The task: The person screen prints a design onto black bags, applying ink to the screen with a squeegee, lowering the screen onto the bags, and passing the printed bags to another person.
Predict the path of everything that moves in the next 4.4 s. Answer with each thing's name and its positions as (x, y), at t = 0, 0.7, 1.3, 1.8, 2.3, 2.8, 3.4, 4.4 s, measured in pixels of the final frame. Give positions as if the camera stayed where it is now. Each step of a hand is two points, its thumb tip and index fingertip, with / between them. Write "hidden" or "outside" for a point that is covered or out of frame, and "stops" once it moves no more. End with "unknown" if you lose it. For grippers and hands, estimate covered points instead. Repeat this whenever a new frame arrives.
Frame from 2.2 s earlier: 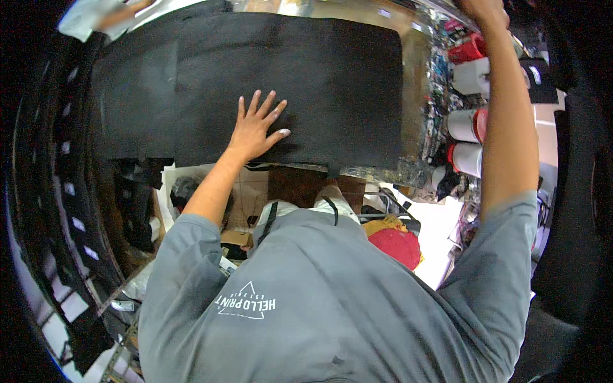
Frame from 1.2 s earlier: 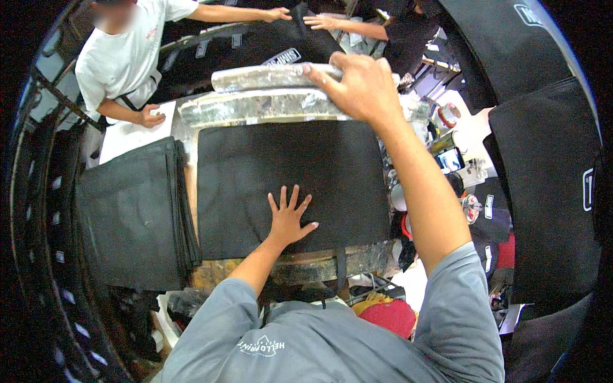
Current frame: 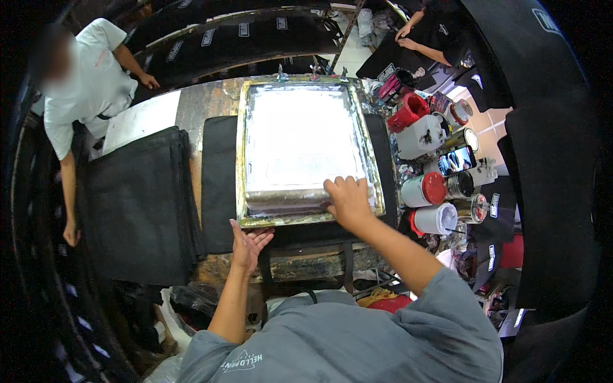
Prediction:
wooden screen printing frame: (305, 151) (306, 150) (306, 150) (306, 150) (306, 147) (302, 104) (288, 102) (302, 99)
wooden squeegee: (302, 198) (297, 118) (299, 155) (301, 188) (303, 197) (297, 88) (284, 89) (304, 80)
black tote bag: (299, 187) (299, 187) (299, 187) (299, 187) (299, 187) (302, 191) (304, 180) (173, 173)
left hand: (230, 222)/(242, 226) (267, 194)/(254, 196) (281, 163)/(270, 155) (287, 206)/(267, 178) (256, 226)/(234, 205) (238, 226)/(206, 222) (218, 186)/(208, 178) (189, 275)/(186, 274)
right hand: (331, 206)/(328, 189) (320, 128)/(321, 113) (323, 155)/(321, 151) (327, 190)/(323, 180) (317, 209)/(331, 196) (335, 93)/(361, 85) (340, 84)/(362, 78) (349, 83)/(368, 72)

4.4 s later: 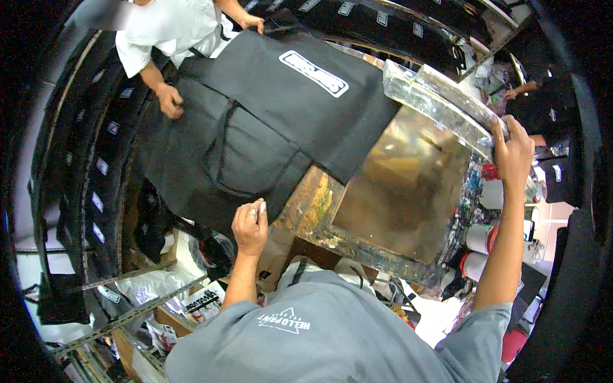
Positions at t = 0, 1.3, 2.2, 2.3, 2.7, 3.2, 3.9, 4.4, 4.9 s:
wooden screen printing frame: (445, 110) (462, 128) (460, 131) (440, 143) (424, 157) (421, 153) (421, 153) (421, 153) (413, 144)
wooden squeegee: (460, 98) (467, 100) (466, 106) (440, 128) (403, 177) (416, 134) (405, 158) (392, 181) (405, 185)
black tote bag: (206, 177) (381, 190) (396, 181) stops
left hand: (263, 205)/(261, 202) (382, 222)/(386, 187) (382, 141)/(391, 122) (312, 129)/(381, 133) (326, 170)/(346, 183) (337, 175)/(344, 209) (389, 157)/(383, 145) (369, 196)/(359, 154) (358, 190)/(347, 162)
right hand: (494, 122)/(505, 121) (483, 115)/(497, 119) (482, 120)/(497, 124) (459, 144)/(478, 135) (423, 197)/(432, 178) (434, 151)/(439, 138) (425, 175)/(428, 163) (417, 200)/(423, 188) (425, 204)/(439, 194)

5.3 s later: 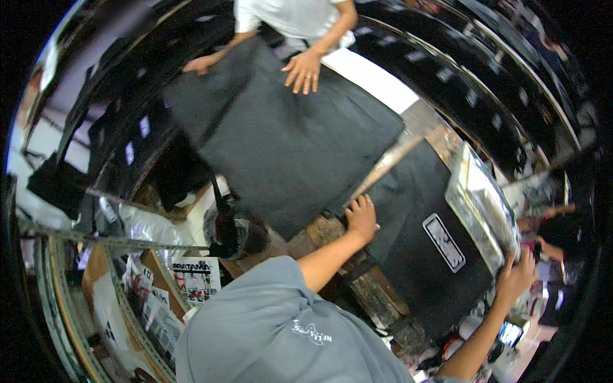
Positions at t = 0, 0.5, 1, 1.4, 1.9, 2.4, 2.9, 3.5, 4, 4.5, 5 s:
wooden screen printing frame: (484, 211) (494, 203) (492, 200) (491, 201) (501, 202) (494, 192) (507, 220) (510, 222) (463, 235) (453, 230) (454, 231)
wooden squeegee: (490, 218) (510, 201) (511, 198) (513, 204) (519, 204) (513, 186) (523, 198) (525, 201) (462, 227) (442, 235) (460, 214)
black tote bag: (431, 239) (436, 246) (381, 169) (264, 104) (264, 104) (264, 104) (264, 104) hidden hidden hidden hidden
black tote bag: (283, 134) (283, 134) (283, 134) (283, 134) (278, 145) (311, 165) (416, 242) (427, 245) stops
left hand: (377, 226)/(366, 193) (377, 205)/(365, 194) (316, 85)/(301, 73) (303, 222)/(297, 221) (321, 195)/(314, 180) (376, 212)/(372, 203) (407, 281)/(427, 251) (426, 290)/(447, 260) (388, 210)/(397, 224) (380, 219)/(380, 234) (461, 218)/(459, 196)
right hand: (512, 251)/(525, 249) (527, 225)/(534, 231) (528, 225)/(538, 223) (527, 230)/(534, 229) (532, 225)/(538, 221) (529, 216)/(540, 219) (533, 211)/(539, 220) (538, 209)/(537, 228) (469, 253)/(485, 242) (452, 258)/(462, 247) (468, 234)/(475, 227)

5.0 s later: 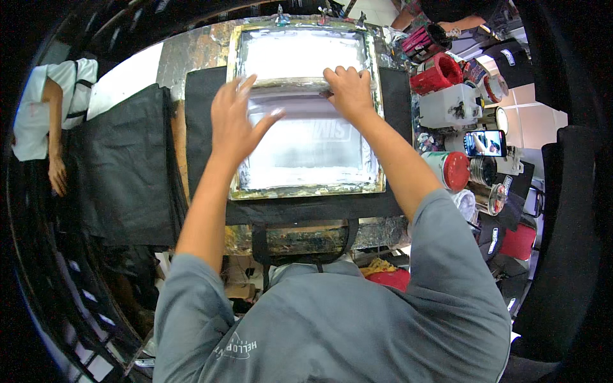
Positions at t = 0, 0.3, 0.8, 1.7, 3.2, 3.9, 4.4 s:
wooden screen printing frame: (305, 110) (305, 110) (305, 110) (297, 80) outside outside outside
wooden squeegee: (297, 85) (298, 109) (299, 156) (287, 61) outside outside outside
black tote bag: (299, 151) (299, 151) (299, 151) (300, 158) (180, 174) (96, 166) (96, 166)
left hand: (280, 103)/(252, 87) (283, 116)/(261, 109) (284, 171)/(261, 151) (214, 175)/(182, 168) (137, 110)/(127, 102) (221, 129)/(224, 129) (186, 313)/(160, 293)
right hand: (330, 93)/(329, 79) (332, 111)/(328, 104) (331, 156)/(327, 147) (329, 71)/(376, 55) outside outside outside

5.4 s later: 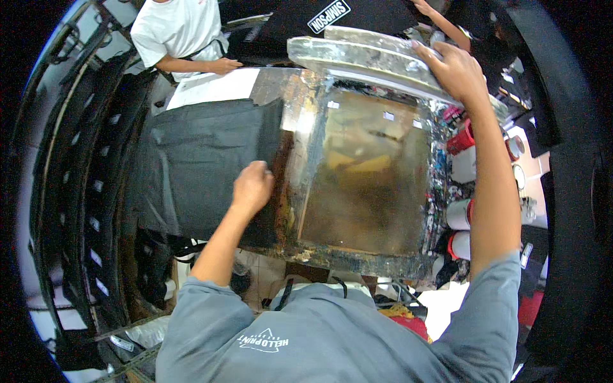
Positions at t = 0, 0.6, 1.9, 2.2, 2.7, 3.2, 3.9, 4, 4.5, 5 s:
wooden screen printing frame: (388, 67) (391, 84) (366, 151) (366, 154) (366, 154) (366, 154) (366, 155) (367, 154) (379, 116) (380, 107)
wooden squeegee: (383, 43) (388, 57) (358, 178) (361, 137) (360, 141) (356, 179) (351, 204) (353, 202) (376, 92) (379, 76)
black tote bag: (211, 168) hidden (356, 186) stops
right hand: (415, 50)/(434, 52) (410, 52)/(433, 71) (385, 188)/(385, 173) (388, 152)/(388, 136) (386, 150)/(385, 141) (383, 188)/(382, 178) (370, 213)/(375, 198) (373, 212)/(378, 196) (400, 106)/(427, 103) (405, 74)/(432, 89)

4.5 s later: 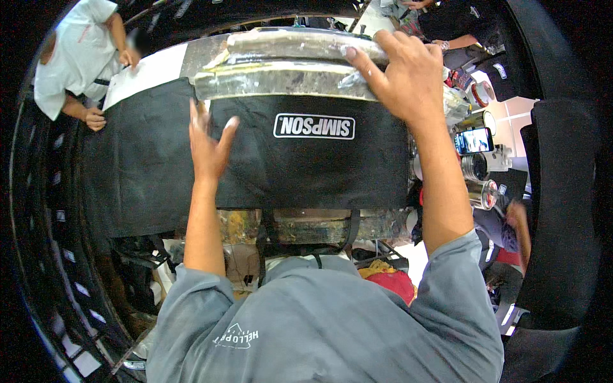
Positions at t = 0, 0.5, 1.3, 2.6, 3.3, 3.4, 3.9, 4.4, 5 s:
wooden screen printing frame: (321, 72) (320, 62) (313, 34) (315, 84) (315, 84) (314, 85) (320, 84) stops
wooden squeegee: (311, 45) (313, 25) (315, 7) (316, 137) (315, 137) (315, 138) (315, 132) stops
black tote bag: (308, 153) (306, 147) (134, 142) hidden hidden hidden hidden hidden hidden
left hand: (231, 132)/(192, 115) (212, 153)/(198, 155) (204, 122)/(223, 124) (248, 155)/(252, 153) (240, 158)/(242, 156) (239, 158)/(240, 156) (230, 164)/(227, 161) (313, 177)/(305, 165) (307, 184)/(299, 172)
right hand: (344, 58)/(380, 51) (347, 18)/(385, 34) (361, 14)/(392, 18) (331, 160)/(360, 136) (331, 160)/(360, 135) (331, 160)/(360, 135) (330, 155)/(358, 131) (331, 150)/(359, 125) (329, 152)/(362, 121)

